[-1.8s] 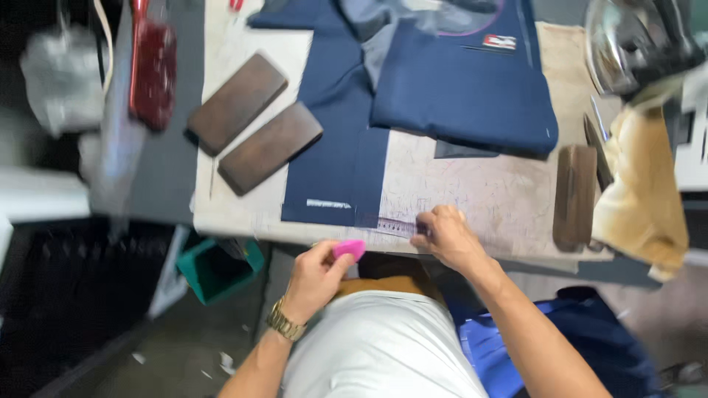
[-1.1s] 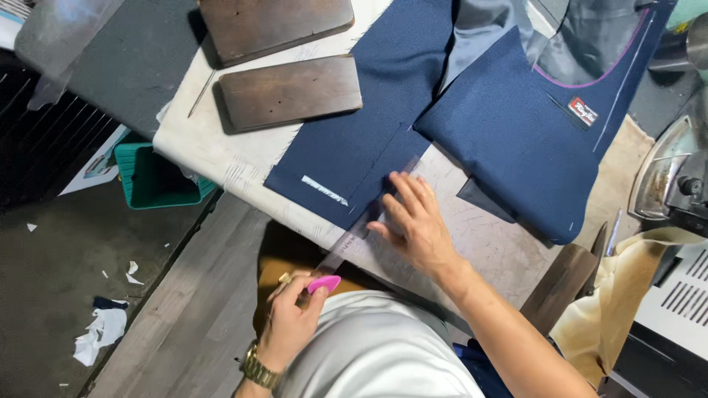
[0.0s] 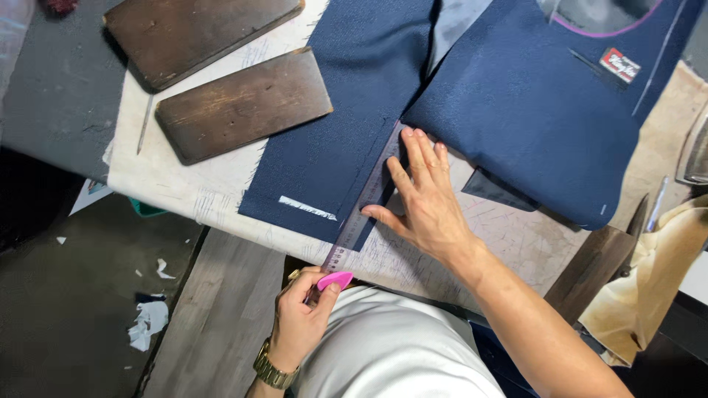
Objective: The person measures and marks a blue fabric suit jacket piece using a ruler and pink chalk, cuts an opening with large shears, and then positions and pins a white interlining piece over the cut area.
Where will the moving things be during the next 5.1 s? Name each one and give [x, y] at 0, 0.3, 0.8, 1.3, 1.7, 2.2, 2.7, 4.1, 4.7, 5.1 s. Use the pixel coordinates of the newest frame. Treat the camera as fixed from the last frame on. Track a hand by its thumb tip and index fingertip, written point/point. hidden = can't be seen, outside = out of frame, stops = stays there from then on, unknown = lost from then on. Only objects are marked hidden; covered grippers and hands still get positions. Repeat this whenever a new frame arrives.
clear plastic ruler: [363, 206] [358, 213] [358, 208] [357, 213] [354, 214] [352, 214] [354, 213] [355, 211] [353, 226] [356, 227]
pink tailor's chalk: [335, 281] [332, 280] [331, 279] [332, 280] [325, 273] [326, 272] [328, 273] [331, 273] [297, 260] [379, 131]
left hand: [334, 285]/[332, 283] [328, 285]/[327, 283] [329, 285]/[327, 282] [331, 287]/[330, 287] [328, 279]/[326, 277] [324, 277]/[321, 274] [327, 278]/[325, 280] [330, 279]/[329, 278] [308, 264]/[308, 262] [374, 143]/[366, 108]
right hand: [366, 212]/[388, 163] [361, 215]/[385, 165] [361, 211]/[387, 162] [363, 212]/[390, 163] [367, 209]/[394, 154] [364, 211]/[391, 158] [359, 218]/[394, 158] stops

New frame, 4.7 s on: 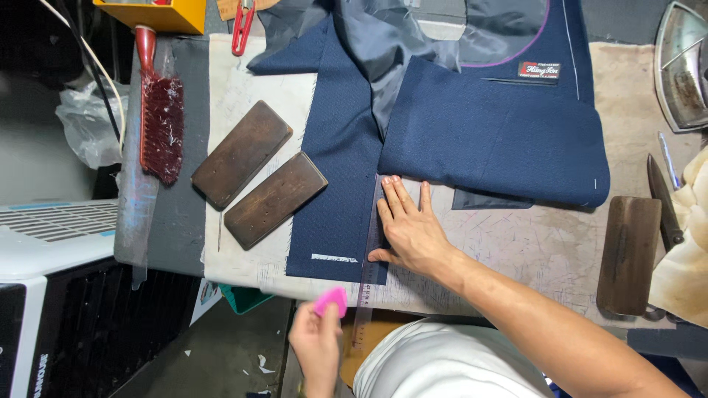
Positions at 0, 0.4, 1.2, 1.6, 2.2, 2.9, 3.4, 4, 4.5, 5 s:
clear plastic ruler: [370, 263] [371, 264] [373, 265] [374, 263] [382, 254] hidden hidden [320, 285] [356, 288] [356, 281]
pink tailor's chalk: [332, 301] [358, 187] [371, 183] [362, 255] [355, 312] hidden hidden [415, 234] [410, 259] [394, 250]
left hand: [341, 302]/[342, 301] [358, 196]/[342, 175] [369, 189]/[366, 170] [362, 260]/[361, 241] [353, 322]/[346, 300] unknown
right hand: [369, 260]/[381, 199] [371, 260]/[383, 199] [374, 260]/[386, 199] [375, 261]/[384, 200] [357, 325]/[358, 291] unknown

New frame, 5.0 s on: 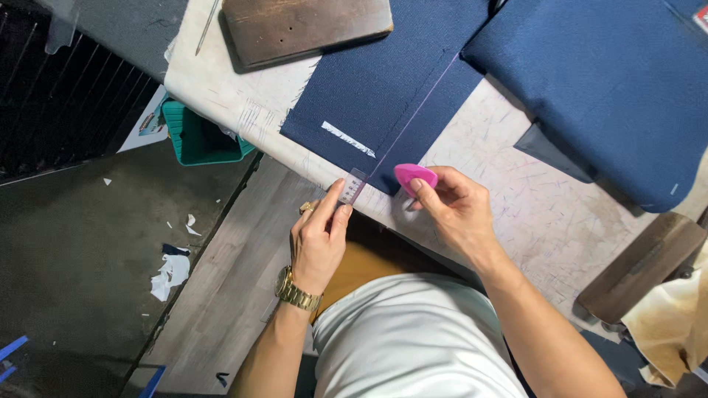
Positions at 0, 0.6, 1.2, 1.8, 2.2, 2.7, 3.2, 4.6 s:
clear plastic ruler: [348, 193] [350, 192] [350, 195] [350, 193] [306, 274] [480, 180] [474, 229] [457, 240]
pink tailor's chalk: [416, 177] [413, 181] [410, 182] [367, 167] [425, 195] [454, 243] [400, 218] [399, 214]
left hand: [346, 209]/[343, 184] [345, 213]/[341, 189] [347, 214]/[341, 190] [347, 212]/[341, 188] [296, 206]/[278, 180] [352, 169]/[358, 169] [348, 171]/[399, 184] [344, 162]/[387, 186]
right hand: [412, 185]/[412, 177] [412, 188]/[410, 181] [409, 190]/[404, 183] [372, 179]/[370, 168] [425, 207]/[415, 200] [452, 248]/[443, 251] [397, 219]/[393, 215] [395, 211]/[381, 209]

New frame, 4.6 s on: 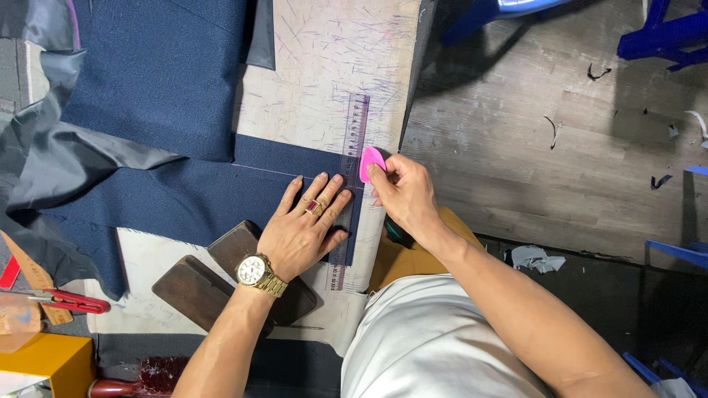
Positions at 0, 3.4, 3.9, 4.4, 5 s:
clear plastic ruler: [348, 192] [260, 371] stops
navy lined jacket piece: [155, 116] [135, 92] [115, 98] [217, 103] [225, 103]
left hand: [345, 231]/[350, 190] [72, 141]/[46, 151] [257, 179]/[247, 168] [333, 212]/[328, 211] [334, 211]/[347, 217]

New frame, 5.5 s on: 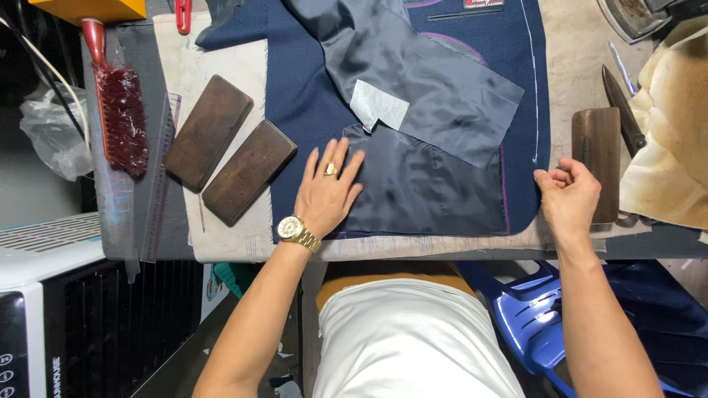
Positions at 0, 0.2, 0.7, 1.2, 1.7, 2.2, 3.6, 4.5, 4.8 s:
navy lined jacket piece: [404, 111] [408, 110] [407, 113] [407, 113] [407, 113] [407, 113] [407, 113] [407, 113] [394, 92]
dark wooden weight block: [249, 172] [249, 172] [249, 172] [249, 172] [249, 172] [249, 172] [249, 172] [249, 172] [263, 154]
left hand: [356, 181]/[358, 157] [373, 195]/[369, 166] [374, 167]/[368, 134] [368, 192]/[359, 159] [367, 207]/[370, 177] [360, 222]/[363, 197] [351, 247]/[355, 225] [365, 216]/[369, 204] [277, 172]/[254, 143]
right hand: [536, 173]/[553, 163] [536, 173]/[551, 165] [436, 194]/[446, 188] [470, 186]/[483, 175] [509, 195]/[521, 184] [431, 259]/[434, 250] [427, 256]/[433, 247] [488, 166]/[490, 154] [486, 78]/[510, 52]

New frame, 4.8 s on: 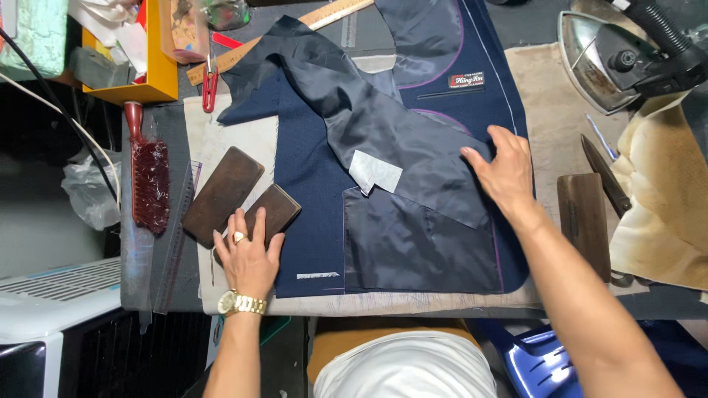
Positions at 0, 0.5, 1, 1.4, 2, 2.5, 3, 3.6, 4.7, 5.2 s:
navy lined jacket piece: [387, 160] [386, 161] [372, 170] [374, 173] [382, 165] [389, 160] [381, 168] [387, 175] stops
dark wooden weight block: [222, 195] [222, 195] [222, 195] [222, 195] [222, 195] [222, 195] [222, 195] [222, 195] [230, 190] [350, 193]
dark wooden weight block: [269, 216] [222, 273] [222, 279] stops
left hand: [279, 235]/[260, 210] [251, 249]/[241, 233] [309, 157]/[303, 136] [268, 121]/[268, 120] [319, 216]/[310, 191] [334, 258]/[321, 256] [302, 172]/[294, 149] [331, 286]/[316, 271] [241, 204]/[221, 175] [356, 203]/[356, 179]
right hand: [469, 151]/[489, 129] [353, 227]/[358, 229] [312, 255]/[317, 264] [276, 278]/[288, 277] [400, 150]/[405, 137] [389, 170]/[394, 159] [382, 164]/[382, 152] [347, 275]/[349, 263] [563, 99]/[584, 69] unknown

